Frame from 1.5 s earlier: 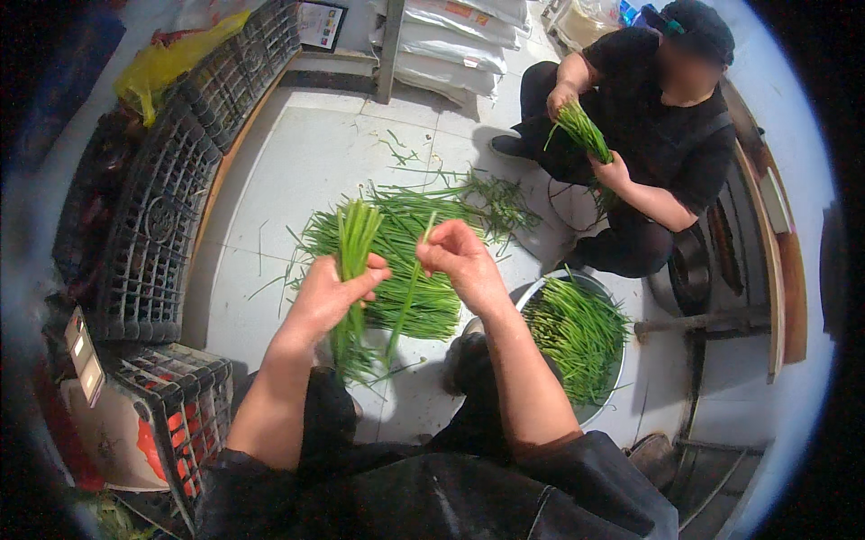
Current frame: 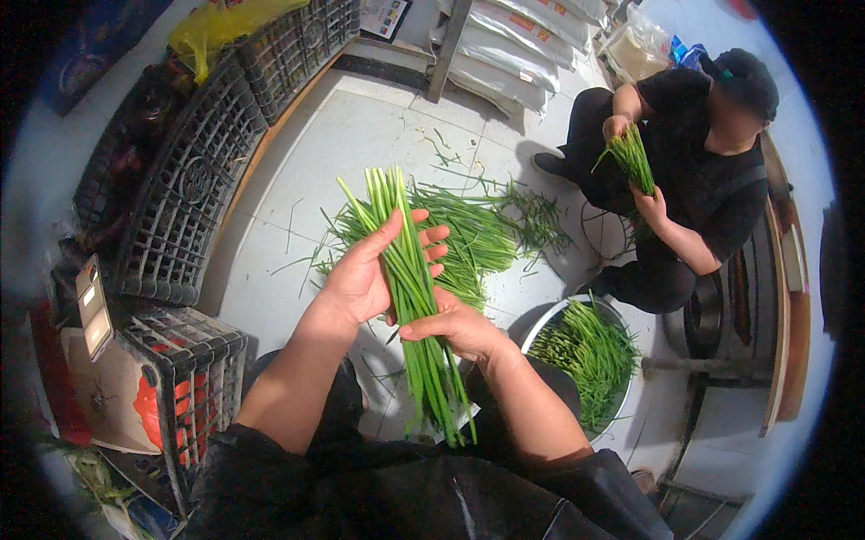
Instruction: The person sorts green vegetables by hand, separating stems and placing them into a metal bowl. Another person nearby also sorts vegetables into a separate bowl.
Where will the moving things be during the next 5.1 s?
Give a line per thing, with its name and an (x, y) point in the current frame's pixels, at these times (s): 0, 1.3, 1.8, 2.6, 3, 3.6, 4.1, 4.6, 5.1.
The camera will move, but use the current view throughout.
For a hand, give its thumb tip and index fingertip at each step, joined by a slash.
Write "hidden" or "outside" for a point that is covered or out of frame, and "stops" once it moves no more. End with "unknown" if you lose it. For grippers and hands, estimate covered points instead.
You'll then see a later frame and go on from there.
bunch of green chives: (415, 297) (413, 303) (422, 311) (431, 299) (429, 296) (398, 276) (413, 297) (415, 293) (483, 281)
left hand: (400, 220)/(427, 214) (424, 259)/(439, 254) (439, 270)/(452, 266) (406, 233)/(419, 220) (395, 229)/(420, 215) (416, 240)/(417, 229) (449, 268)/(444, 273) (414, 233)/(415, 233) (290, 191)/(290, 190)
right hand: (402, 331)/(392, 304) (493, 245)/(491, 244) (489, 241)/(494, 239) (439, 271)/(445, 275) (453, 267)/(443, 270) (477, 246)/(459, 262) (467, 244)/(444, 263) (403, 329)/(406, 315) (468, 316)/(467, 300)

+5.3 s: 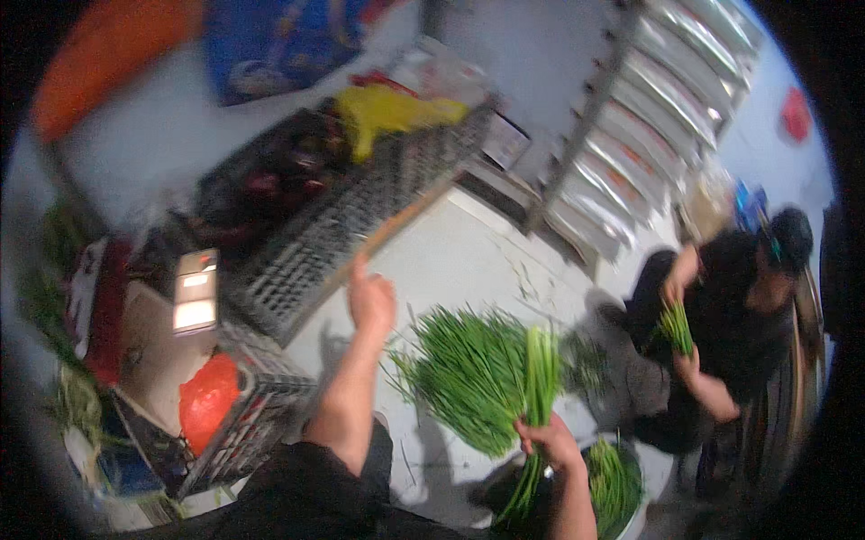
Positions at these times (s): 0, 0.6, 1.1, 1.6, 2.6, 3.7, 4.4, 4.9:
bunch of green chives: (538, 412) (538, 401) (506, 396) (497, 390) (499, 400) (495, 405) (498, 397) (497, 390)
left hand: (382, 284)/(374, 267) (419, 301)/(422, 289) (518, 346)/(525, 350) (481, 324)/(509, 333) (507, 371)/(521, 357) (509, 376)/(521, 357) (513, 355)/(520, 340) (476, 306)/(485, 299)
right hand: (521, 431)/(522, 421) (515, 417)/(519, 415) (489, 405)/(494, 396) (510, 378)/(497, 381) (512, 390)/(497, 388) (513, 382)/(488, 390) (481, 410)/(484, 397) (489, 415)/(495, 398)

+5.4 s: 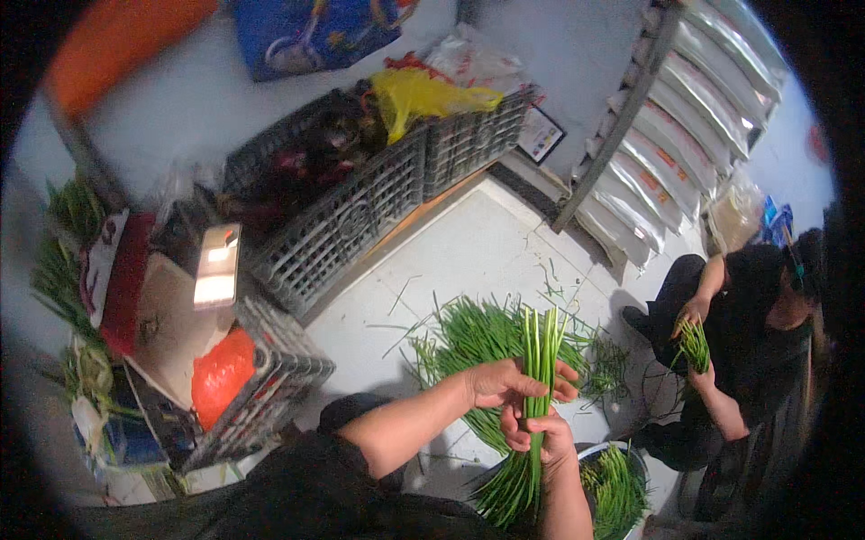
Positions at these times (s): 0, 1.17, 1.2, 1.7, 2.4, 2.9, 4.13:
bunch of green chives: (535, 405) (577, 413) (600, 411) (593, 536) hidden hidden hidden
left hand: (547, 391)/(570, 377) (544, 358)/(558, 347) (535, 334)/(555, 332) (461, 358)/(456, 354) (482, 405)/(481, 401) (517, 407)/(526, 400) (489, 413)/(497, 403)
right hand: (534, 424)/(516, 407) (593, 426)/(600, 414) (613, 427)/(619, 417) (598, 538)/(599, 535) (609, 506)/(616, 501) (531, 490)/(535, 482) (541, 483)/(543, 479)

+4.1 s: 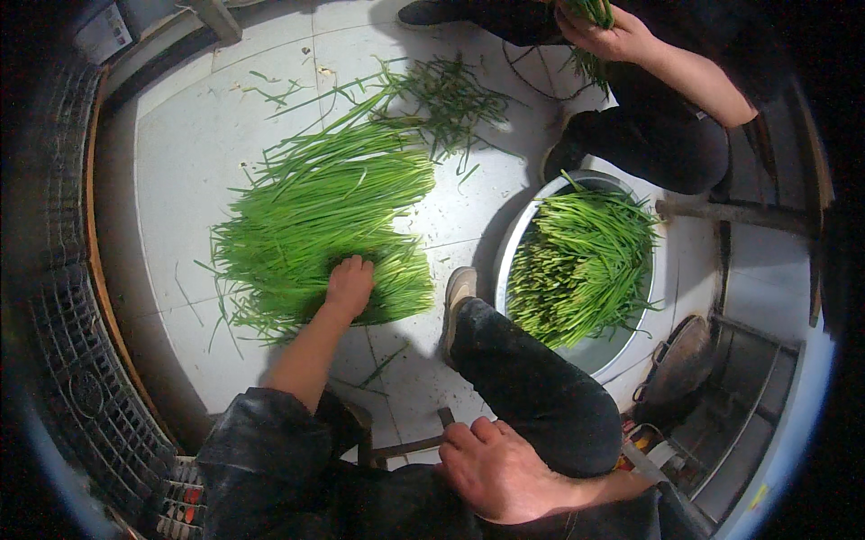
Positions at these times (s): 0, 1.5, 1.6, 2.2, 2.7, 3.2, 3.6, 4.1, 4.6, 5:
bunch of green chives: hidden hidden hidden (351, 287) (337, 286) (319, 303) (258, 350) (213, 434) (265, 505) (201, 406)
left hand: (370, 285)/(366, 265) (343, 221)/(358, 191) (337, 208)/(354, 179) (404, 288)/(402, 256) (376, 278)/(370, 254) (345, 295)/(342, 281) (238, 342)/(232, 326) (115, 457)/(109, 430) outside/(129, 524) (125, 471)/(106, 425)
right hand: (447, 476)/(449, 459) (450, 472)/(450, 454) (449, 474)/(449, 455) (448, 479)/(450, 458) (447, 500)/(443, 484) (444, 534)/(438, 520) (390, 526)/(385, 519) (345, 465)/(357, 444) outside/(277, 494) (282, 450)/(260, 419)

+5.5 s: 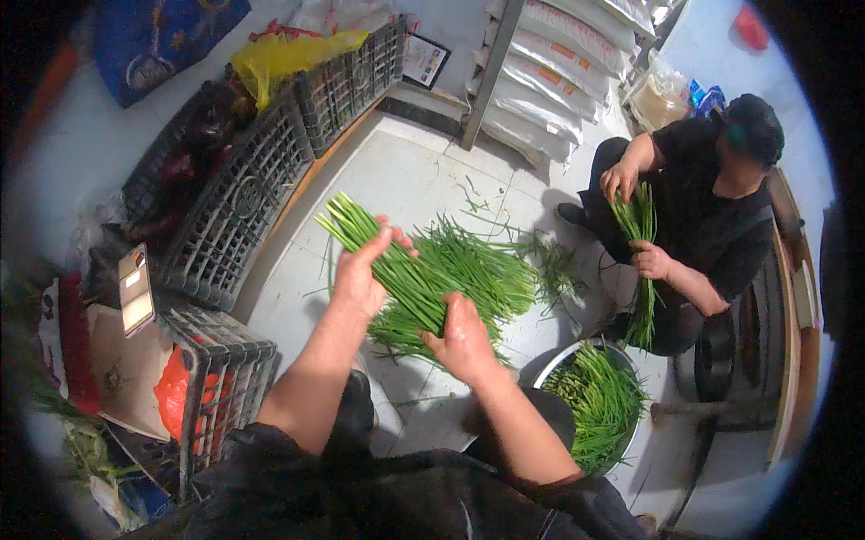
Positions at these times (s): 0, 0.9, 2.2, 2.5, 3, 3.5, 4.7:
bunch of green chives: (406, 277) (424, 307) (467, 288) (466, 290) (469, 283) (468, 279) (485, 264)
left hand: (390, 234)/(386, 221) (359, 210)/(391, 200) (364, 222)/(361, 217) (404, 244)/(393, 225) (356, 229)/(342, 224) (333, 218)/(330, 220) (394, 264)/(384, 245)
right hand: (431, 329)/(448, 306) (421, 369)/(412, 351) (475, 336)/(487, 309) (471, 333)/(485, 306) (478, 331)/(490, 306) (482, 323)/(494, 299) (481, 316)/(489, 293)

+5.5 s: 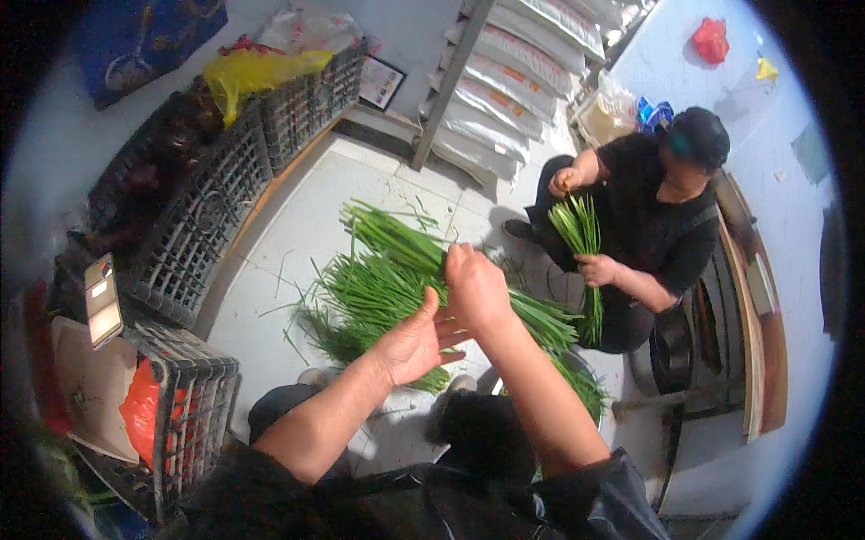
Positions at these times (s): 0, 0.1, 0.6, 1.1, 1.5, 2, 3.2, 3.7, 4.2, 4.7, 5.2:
bunch of green chives: (453, 270) (444, 283) (417, 315) (438, 316) (478, 318) (447, 318) (446, 315) (450, 317) (433, 320) (435, 325) (444, 316)
left hand: (426, 285)/(469, 308) (388, 260)/(439, 270) (410, 267)/(424, 258) (381, 233)/(409, 234) (284, 220)/(290, 219) (397, 264)/(403, 253) (398, 282)/(401, 271) (299, 227)/(305, 229) (377, 254)/(381, 238) (380, 267)/(388, 249) (342, 237)/(357, 231)
right hand: (456, 276)/(458, 264) (449, 283)/(450, 272) (442, 323)/(454, 308) (422, 365)/(415, 347) (462, 360)/(460, 342) (446, 370)/(432, 354) (444, 370)/(436, 350) (452, 373)/(439, 353) (442, 379)/(428, 365) (449, 381)/(424, 361) (455, 376)/(434, 359)

